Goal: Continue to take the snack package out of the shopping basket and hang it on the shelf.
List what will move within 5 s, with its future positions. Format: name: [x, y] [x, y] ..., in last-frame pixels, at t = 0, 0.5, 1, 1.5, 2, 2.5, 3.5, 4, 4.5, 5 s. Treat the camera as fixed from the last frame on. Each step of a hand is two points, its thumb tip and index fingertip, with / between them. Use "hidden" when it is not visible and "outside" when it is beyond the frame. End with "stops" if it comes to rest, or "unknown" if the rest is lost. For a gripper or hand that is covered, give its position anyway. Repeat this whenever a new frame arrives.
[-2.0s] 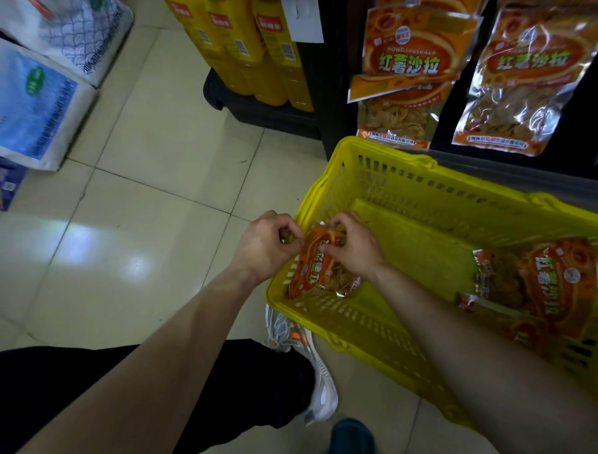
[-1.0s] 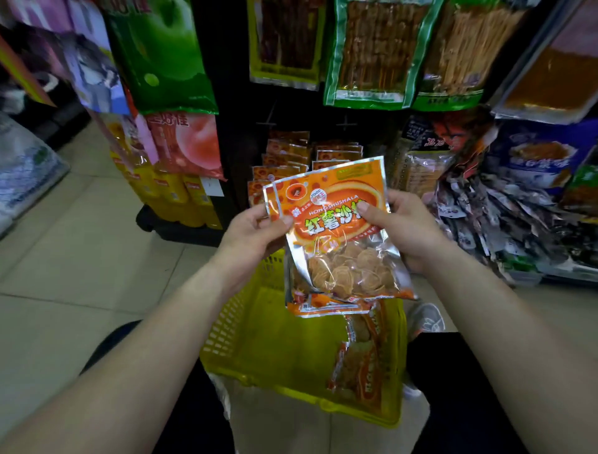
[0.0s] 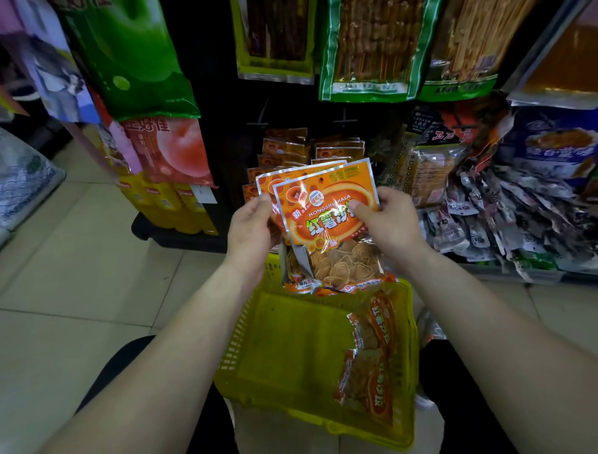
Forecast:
orange snack packets: [327, 227] [316, 234] [332, 261] [368, 206] [336, 215] [332, 226] [335, 214] [329, 216] [325, 208] [324, 209]
left hand: [266, 195]/[286, 202] [292, 208]/[293, 201] [316, 231]/[316, 229] [300, 238]/[298, 231] [338, 238]/[338, 233] [335, 239]/[335, 235] [337, 234]/[335, 219] [339, 240]/[336, 219] [335, 238]/[333, 218] [329, 241]/[328, 222]
right hand: [349, 200]/[352, 200] [339, 210]/[360, 174] [334, 228]/[348, 228] [362, 186]/[366, 181] [327, 194]/[329, 189] [338, 210]/[336, 184] [344, 199]/[350, 180] [338, 193]/[329, 182] [333, 196]/[336, 174] [333, 195]/[343, 163]

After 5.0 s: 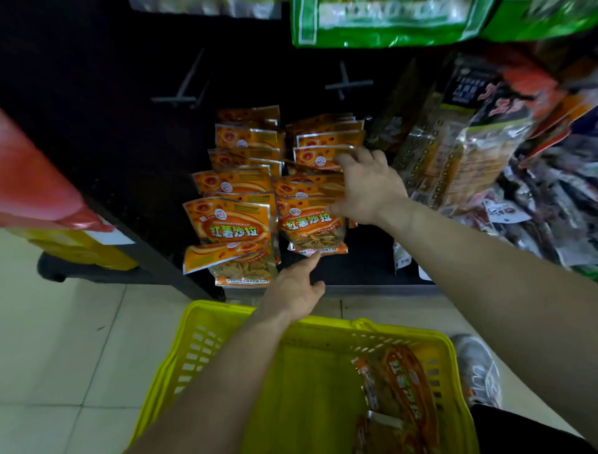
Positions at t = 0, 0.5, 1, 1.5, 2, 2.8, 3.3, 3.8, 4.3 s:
orange snack packet: [392, 384] [392, 384] [392, 383] [402, 387] [330, 387] [437, 363] [584, 388] [549, 378] [549, 349]
orange snack packet: [385, 434] [385, 434] [385, 434] [385, 434] [385, 434] [385, 434] [365, 443] [358, 416] [295, 334]
left hand: [324, 278]/[319, 246] [330, 383]/[322, 345] [358, 404]/[349, 369] [359, 399]/[350, 355] [322, 386]/[316, 364] [384, 390]/[375, 366] [408, 453]/[417, 435] [394, 453]/[392, 448] outside
right hand: [326, 210]/[337, 158] [432, 334]/[429, 312] [428, 390]/[431, 371] [415, 383]/[414, 384] [395, 378]/[394, 373] [502, 388]/[499, 367] outside outside outside

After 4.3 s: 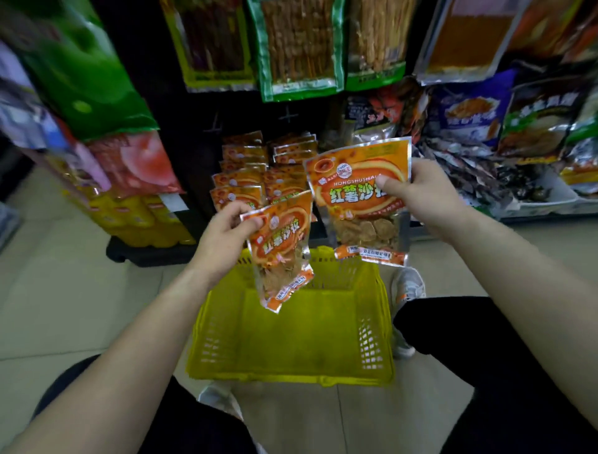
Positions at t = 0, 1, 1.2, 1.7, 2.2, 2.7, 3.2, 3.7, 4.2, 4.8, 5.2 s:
orange snack packet: [364, 201] [288, 225] [284, 229] [294, 246] [311, 192] [288, 201] [289, 209] [291, 206] stops
orange snack packet: [281, 249] [259, 257] [256, 259] [258, 266] hidden hidden hidden hidden hidden hidden hidden
orange snack packet with bent top: [243, 229] [243, 229] [243, 229] [243, 229] [243, 229] [243, 229] [243, 229] [243, 229] [244, 229] [242, 218] [243, 217]
left hand: [261, 219]/[259, 224] [261, 194]/[249, 183] [254, 193]/[252, 184] [281, 214]/[282, 206] [258, 222]/[259, 218] [301, 225]/[299, 215] [296, 230]/[290, 222] [291, 230]/[289, 219] [263, 232]/[246, 216] [254, 232]/[241, 191] [261, 232]/[243, 187]
right hand: [376, 176]/[372, 171] [298, 194]/[308, 189] [296, 197]/[320, 186] [300, 215]/[305, 212] [312, 171]/[309, 166] [289, 185]/[288, 182] [296, 197]/[294, 184] [307, 194]/[310, 173] [293, 232]/[290, 204] [299, 224]/[285, 188] [288, 224]/[283, 188]

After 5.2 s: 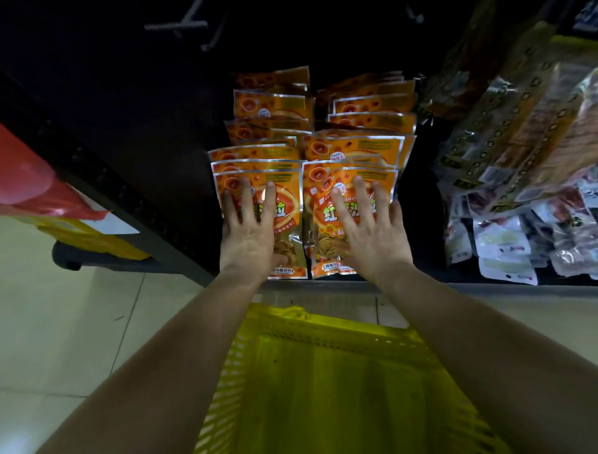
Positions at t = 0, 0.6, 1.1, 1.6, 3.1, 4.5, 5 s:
orange snack packet with bent top: [262, 225] [262, 229] [270, 246] stops
left hand: [291, 259]/[265, 179] [303, 256]/[273, 188] [352, 193]/[346, 104] [353, 193]/[355, 106] [374, 142]/[361, 73] [290, 132]/[276, 105] [302, 112]/[289, 80]
right hand: [340, 249]/[342, 187] [356, 243]/[378, 197] [349, 209]/[406, 167] [354, 213]/[410, 162] [351, 172]/[411, 112] [321, 186]/[322, 100] unknown

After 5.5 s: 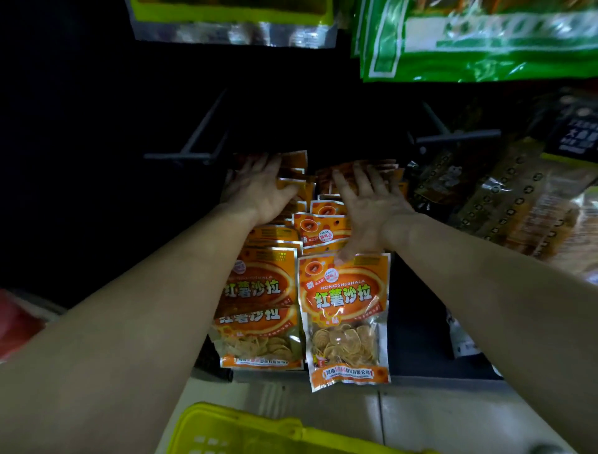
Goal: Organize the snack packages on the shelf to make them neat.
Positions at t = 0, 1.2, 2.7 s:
left hand: [296, 184]/[277, 150] [323, 341]/[323, 301] [261, 383]/[266, 332]
right hand: [338, 261]/[343, 171] [351, 355]/[364, 324] [342, 360]/[331, 326]

